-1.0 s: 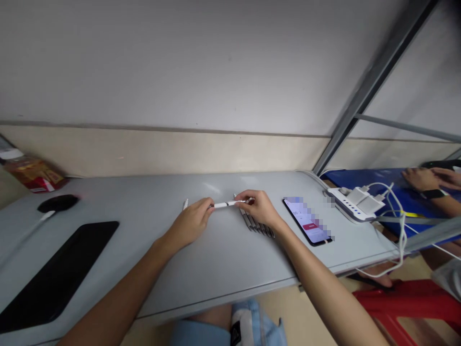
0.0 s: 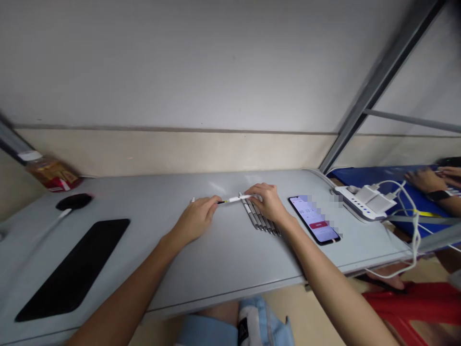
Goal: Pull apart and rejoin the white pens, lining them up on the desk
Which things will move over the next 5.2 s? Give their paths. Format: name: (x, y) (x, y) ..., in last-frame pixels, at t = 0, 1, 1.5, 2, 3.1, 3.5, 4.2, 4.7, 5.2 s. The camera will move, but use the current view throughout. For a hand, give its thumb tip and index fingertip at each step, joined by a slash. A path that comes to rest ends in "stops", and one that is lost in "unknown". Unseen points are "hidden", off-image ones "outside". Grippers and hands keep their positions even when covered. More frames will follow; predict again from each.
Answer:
white pen with grey grip: (228, 201) (227, 203) (228, 204) (228, 203) (227, 202) (265, 195) (262, 199) (239, 201) (237, 211)
left hand: (218, 206)/(223, 204) (220, 207)/(222, 209) (220, 207)/(223, 208) (220, 206)/(221, 211) (217, 207)/(219, 213) (207, 200)/(206, 200) (194, 206)/(193, 203) stops
right hand: (250, 198)/(244, 197) (241, 204)/(240, 202) (242, 202)/(244, 206) (243, 199)/(245, 209) (238, 198)/(239, 206) (265, 178)/(265, 172) (262, 178)/(261, 178) (232, 188)/(231, 190) (238, 197)/(234, 190)

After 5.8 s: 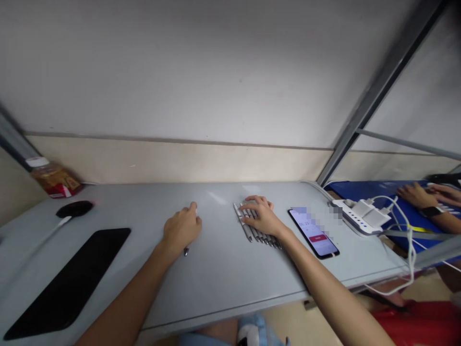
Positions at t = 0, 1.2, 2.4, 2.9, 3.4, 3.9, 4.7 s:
white pen with grey grip: (187, 250) (197, 226) (230, 212) (228, 212) (229, 211) (230, 212) (229, 207)
left hand: (197, 216)/(196, 213) (201, 216)/(204, 210) (222, 216)/(224, 221) (217, 215)/(218, 222) (221, 214)/(221, 219) (221, 215)/(221, 220) (216, 213)/(221, 211)
right hand: (243, 219)/(240, 211) (243, 223)/(239, 214) (244, 205)/(246, 222) (241, 211)/(239, 213) (243, 209)/(243, 213) (241, 215)/(240, 211) (253, 207)/(247, 205)

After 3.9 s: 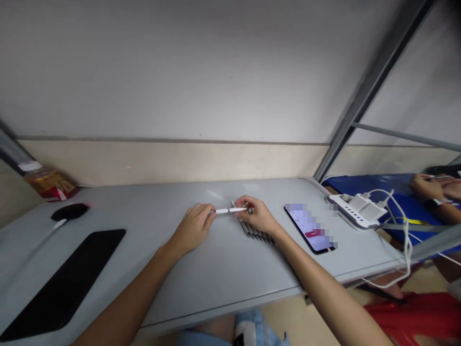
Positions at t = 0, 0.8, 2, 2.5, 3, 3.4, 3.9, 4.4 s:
white pen with grey grip: (224, 210) (223, 206) (224, 211) (224, 211) (224, 212) (224, 213) (224, 212) (265, 200)
right hand: (235, 213)/(235, 210) (248, 205)/(242, 204) (236, 214)/(237, 214) (238, 212)/(239, 214) (237, 213)/(238, 217) (237, 212)/(239, 218) (235, 213)/(238, 222) (266, 184)/(264, 179)

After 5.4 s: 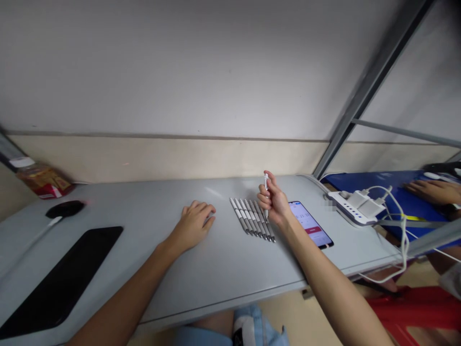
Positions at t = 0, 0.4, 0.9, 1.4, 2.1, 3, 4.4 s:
white pen with grey grip: (267, 198) (268, 196) (273, 216) (271, 221) (270, 221) hidden hidden
bunch of white pens: (254, 220) (254, 220) (254, 220) (254, 220) (254, 220) (240, 212) (215, 199)
left hand: (214, 217)/(215, 216) (214, 217)/(215, 216) (213, 218)/(215, 218) (213, 218)/(215, 219) (213, 219)/(215, 221) (213, 220)/(215, 221) (226, 224)/(227, 205)
right hand: (266, 180)/(266, 173) (264, 183)/(262, 176) (266, 197)/(268, 198) (264, 202)/(265, 205) (264, 202)/(263, 203) (235, 216)/(242, 198) (203, 205)/(208, 183)

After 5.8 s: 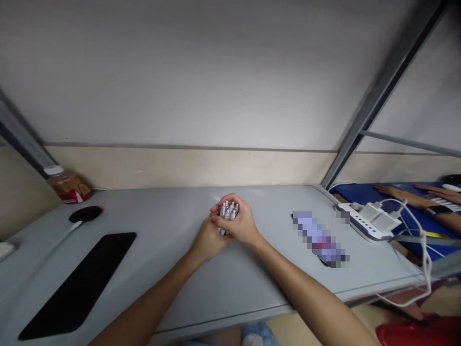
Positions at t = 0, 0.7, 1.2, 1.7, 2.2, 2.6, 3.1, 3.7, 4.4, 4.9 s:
bunch of white pens: (228, 215) (230, 219) (227, 233) (227, 235) (213, 231) (213, 226) (201, 213) (208, 221) (208, 235) (207, 237)
white pen with grey grip: hidden hidden hidden hidden (223, 226) (226, 219) (231, 216) (237, 224) (230, 214) (226, 219)
left hand: (234, 231)/(235, 216) (236, 232)/(237, 222) (236, 230)/(234, 222) (235, 235)/(235, 211) (228, 224)/(227, 212) (231, 215)/(228, 207) (220, 211)/(213, 214) (222, 217)/(220, 218) (220, 220)/(215, 205) (213, 215)/(216, 208)
right hand: (215, 219)/(220, 207) (223, 211)/(227, 202) (221, 212)/(225, 207) (221, 203)/(221, 201) (223, 199)/(220, 208) (233, 192)/(227, 196) (232, 193)/(228, 198) (221, 212)/(217, 213) (222, 222)/(221, 215) (217, 235)/(219, 224)

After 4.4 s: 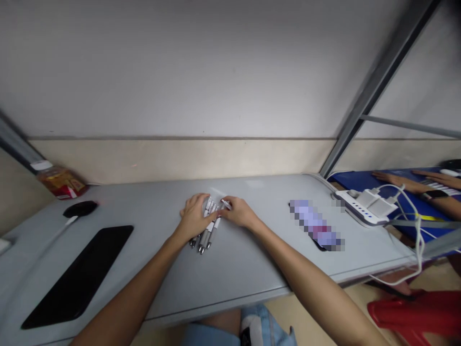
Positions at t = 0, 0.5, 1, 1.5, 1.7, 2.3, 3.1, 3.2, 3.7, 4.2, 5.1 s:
white pen with grey grip: (226, 205) (222, 210) (222, 210) (222, 211) (222, 210) (222, 211) (221, 211) (221, 211) (221, 212) (221, 212) (246, 202)
left hand: (217, 212)/(211, 197) (210, 206)/(213, 199) (207, 209)/(213, 201) (203, 210)/(211, 200) (200, 211)/(207, 197) (205, 212)/(208, 202) (206, 207)/(208, 201) (206, 207)/(210, 201) (213, 211)/(215, 206) (214, 210)/(215, 207) (225, 213)/(225, 207)
right hand: (219, 213)/(218, 207) (214, 226)/(216, 216) (215, 226)/(215, 215) (215, 226)/(213, 212) (215, 225)/(214, 210) (215, 225)/(214, 210) (214, 224)/(213, 211) (214, 224)/(213, 211) (215, 226)/(213, 210) (215, 226)/(212, 211) (244, 181)/(242, 182)

